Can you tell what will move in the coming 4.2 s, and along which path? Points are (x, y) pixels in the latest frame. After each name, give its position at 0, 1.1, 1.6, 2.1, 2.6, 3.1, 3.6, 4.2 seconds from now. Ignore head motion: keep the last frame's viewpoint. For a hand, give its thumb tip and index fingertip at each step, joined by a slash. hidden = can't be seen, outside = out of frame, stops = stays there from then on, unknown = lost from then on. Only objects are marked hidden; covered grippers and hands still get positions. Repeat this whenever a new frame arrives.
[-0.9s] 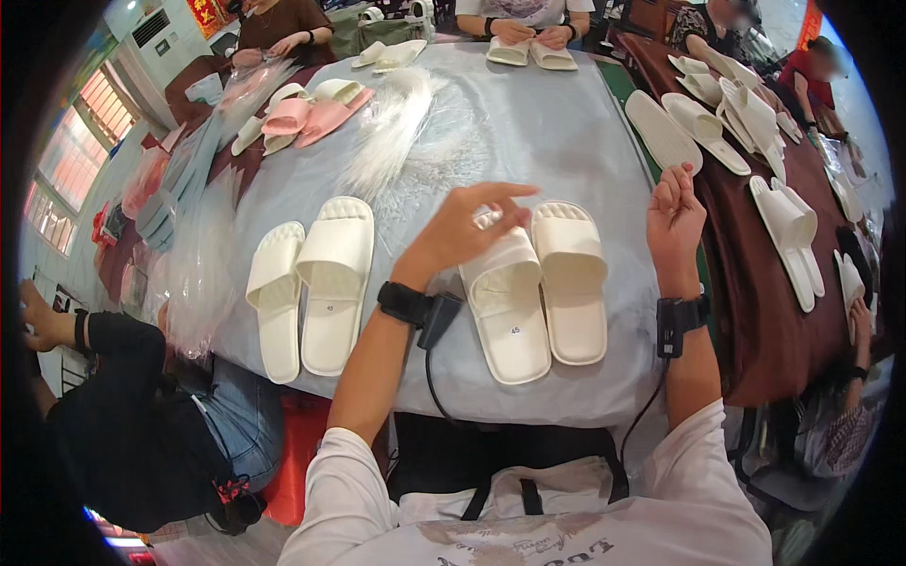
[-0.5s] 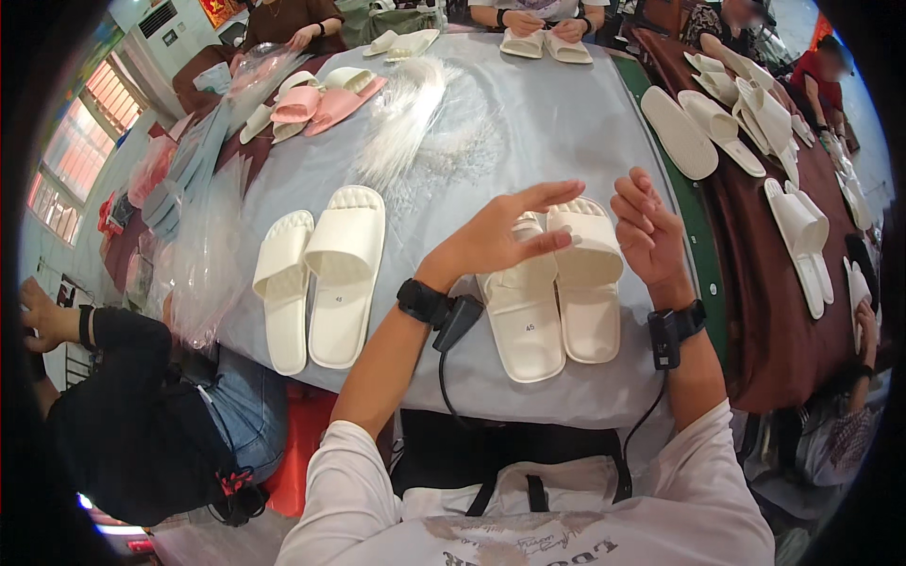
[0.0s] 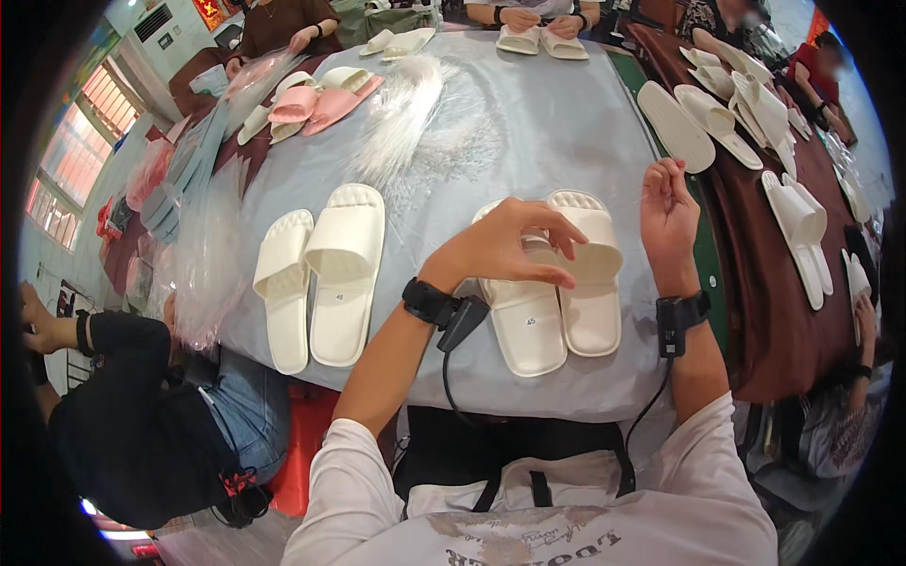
white slide slipper with size sticker: (524, 300) (524, 300) (524, 300) (524, 300) (524, 300) (515, 288) (526, 285) (524, 280)
thin clear plastic tie: hidden (545, 200) (567, 195) (560, 212) (555, 212) hidden hidden hidden
left hand: (576, 271)/(580, 246) (532, 209)/(538, 196) (531, 197)/(535, 190) (546, 216)/(558, 205) (539, 213)/(546, 204) (513, 213)/(514, 207) (504, 225)/(517, 214) (506, 201)/(505, 206)
right hand: (680, 166)/(682, 163) (561, 220)/(561, 216) (603, 196)/(598, 212) (562, 222)/(570, 219) (568, 228)/(582, 237) (584, 312)/(606, 303) (532, 267)/(546, 273) (533, 260)/(546, 271)

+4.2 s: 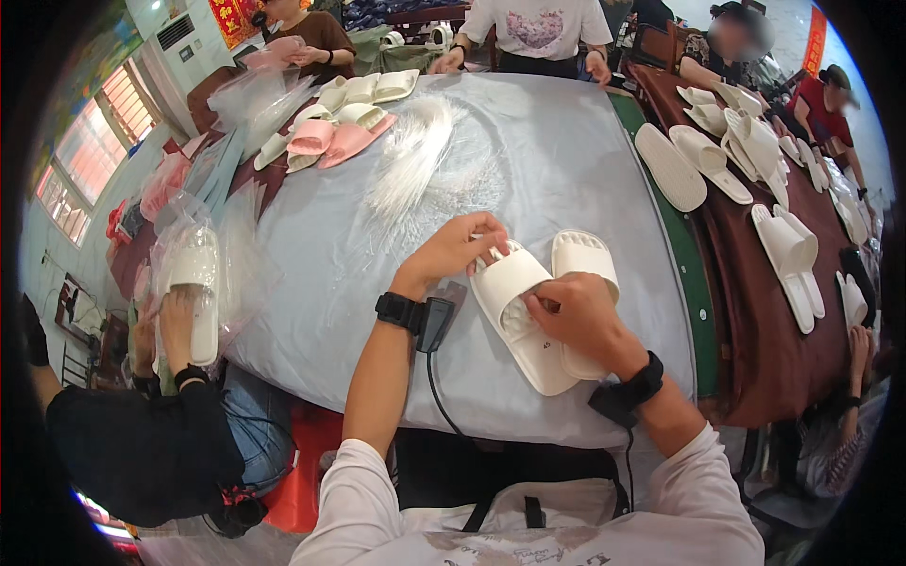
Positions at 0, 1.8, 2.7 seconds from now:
white slide slipper: (586, 287) (555, 280) (554, 283)
left hand: (507, 241)/(506, 245) (531, 245)/(520, 231) (535, 234)/(528, 232)
right hand: (530, 296)/(543, 307) (564, 264)/(565, 257) (566, 240)/(557, 254)

